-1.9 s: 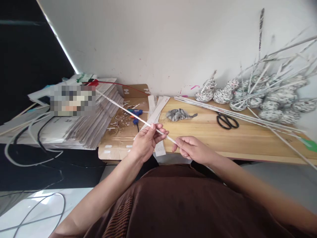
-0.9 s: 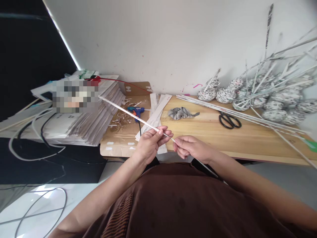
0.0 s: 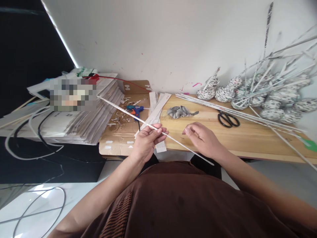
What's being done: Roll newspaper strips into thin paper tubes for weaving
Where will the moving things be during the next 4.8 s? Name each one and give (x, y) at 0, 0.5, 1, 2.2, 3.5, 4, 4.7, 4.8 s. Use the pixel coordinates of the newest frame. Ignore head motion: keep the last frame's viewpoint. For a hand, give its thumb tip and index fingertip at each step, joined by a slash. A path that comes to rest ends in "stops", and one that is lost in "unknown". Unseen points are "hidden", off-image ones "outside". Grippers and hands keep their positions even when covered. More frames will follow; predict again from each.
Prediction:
thin rolled paper tube: (156, 129) (157, 129) (156, 128) (155, 129) (163, 135) (164, 136) (169, 137) (169, 138)
left hand: (162, 129)/(160, 126) (162, 129)/(161, 126) (163, 129)/(162, 125) (158, 127)/(160, 128) (155, 125)/(159, 128) (152, 124)/(157, 127) (156, 124)/(161, 127) (156, 124)/(161, 127)
right hand: (186, 130)/(185, 135) (177, 138)/(178, 149) (173, 140)/(173, 148) (168, 139)/(168, 145) (168, 136)/(172, 148) (166, 138)/(170, 145) (169, 137)/(170, 147) (169, 137)/(172, 146)

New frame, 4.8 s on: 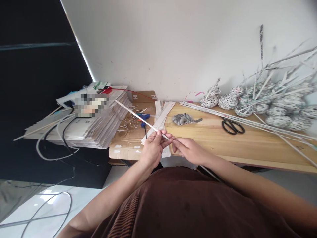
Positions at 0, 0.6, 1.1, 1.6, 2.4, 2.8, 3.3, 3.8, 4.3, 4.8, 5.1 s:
thin rolled paper tube: (173, 143) (176, 144) (178, 148) (186, 149) (195, 148) (197, 144) (198, 146) (201, 148) (194, 135) (194, 131) (193, 128)
left hand: (161, 130)/(166, 133) (161, 130)/(166, 133) (160, 131)/(165, 133) (163, 129)/(167, 131) (169, 126)/(173, 129) (172, 122)/(175, 126) (176, 119)/(177, 121) (174, 119)/(174, 120) (173, 114)/(172, 115) (172, 112)/(173, 114) (172, 110)/(174, 113)
right hand: (174, 141)/(176, 151) (173, 145)/(175, 151) (174, 142)/(176, 153) (175, 139)/(177, 149) (180, 138)/(182, 147) (183, 136)/(185, 143) (184, 129)/(186, 139) (180, 123)/(179, 136) (177, 122)/(178, 130) (178, 117)/(181, 127) (177, 118)/(180, 126)

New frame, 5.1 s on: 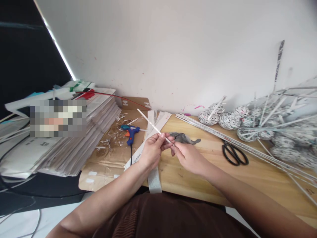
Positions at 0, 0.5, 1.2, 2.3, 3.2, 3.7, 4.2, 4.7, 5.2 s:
thin rolled paper tube: (192, 163) (193, 159) (193, 160) (193, 161) (193, 162) (193, 161) (193, 158) (193, 160) (199, 166)
left hand: (166, 133)/(168, 136) (167, 131)/(169, 133) (170, 137)/(171, 136) (167, 134)/(169, 136) (174, 144)/(170, 141) (173, 141)/(169, 137) (173, 140)/(169, 138) (169, 136)/(170, 137) (166, 133)/(169, 135)
right hand: (171, 146)/(174, 155) (174, 147)/(175, 148) (174, 149)/(179, 156) (177, 151)/(179, 158) (176, 153)/(177, 156) (177, 150)/(178, 153) (177, 149)/(178, 153) (177, 147)/(178, 154) (177, 146)/(179, 156)

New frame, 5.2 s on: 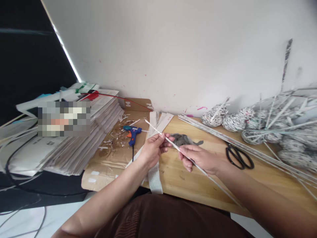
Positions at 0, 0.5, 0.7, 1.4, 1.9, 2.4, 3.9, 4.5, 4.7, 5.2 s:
thin rolled paper tube: (200, 169) (201, 172) (203, 169) (205, 181) (208, 183) (205, 186) (214, 188) (251, 153) (248, 146) (242, 146)
left hand: (167, 135)/(170, 137) (168, 135)/(170, 137) (166, 133)/(168, 135) (169, 136)/(171, 139) (168, 136)/(170, 138) (168, 136)/(169, 138) (165, 137)/(167, 139) (156, 138)/(156, 134) (141, 139)/(142, 143) (140, 145)/(138, 145)
right hand: (178, 148)/(180, 158) (175, 151)/(176, 153) (175, 150)/(177, 155) (173, 149)/(174, 156) (175, 146)/(177, 157) (172, 148)/(173, 158) (174, 148)/(175, 159) (212, 135)/(209, 137) (217, 128)/(213, 124) (207, 128)/(204, 125)

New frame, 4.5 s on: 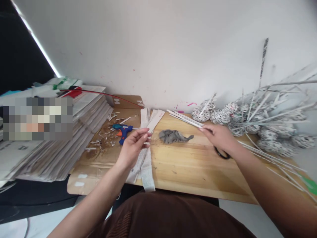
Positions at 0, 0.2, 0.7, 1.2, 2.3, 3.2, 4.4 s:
thin rolled paper tube: (235, 144) (233, 138) (227, 138) (230, 138) (226, 137) stops
crumpled grey cloth: (173, 137) (173, 137) (173, 137) (173, 137) (176, 139) (174, 153) (179, 131)
left hand: (147, 135)/(148, 131) (132, 137)/(133, 140) (131, 143)/(129, 143) (131, 142)/(130, 148) (170, 141)/(166, 143) (171, 127)/(182, 123) (157, 136)/(151, 138)
right hand: (201, 129)/(199, 131) (206, 122)/(202, 119) (197, 122)/(195, 120) (196, 122)/(195, 119) (174, 134)/(178, 138) (168, 145)/(169, 151) (183, 124)/(182, 127)

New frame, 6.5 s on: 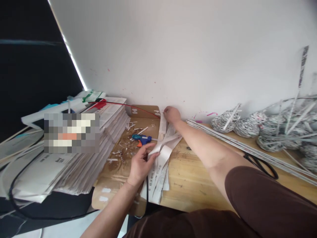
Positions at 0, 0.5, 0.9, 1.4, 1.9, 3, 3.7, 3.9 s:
long newspaper strip: (160, 147) (162, 150) (163, 148) (164, 153) (175, 155) (199, 144) (190, 140) (191, 147)
left hand: (157, 154)/(153, 145) (158, 156)/(159, 147) (157, 156)/(159, 148) (159, 147)/(156, 135) (167, 145)/(161, 126) (166, 153)/(158, 119) (124, 131)/(129, 110) (150, 135)/(160, 120)
right hand: (165, 112)/(164, 112) (165, 123)/(164, 122) (169, 134)/(169, 134) (181, 131)/(180, 141) (182, 140)/(176, 144) (187, 139)/(183, 141) (188, 137)/(183, 140) (185, 139)/(183, 139)

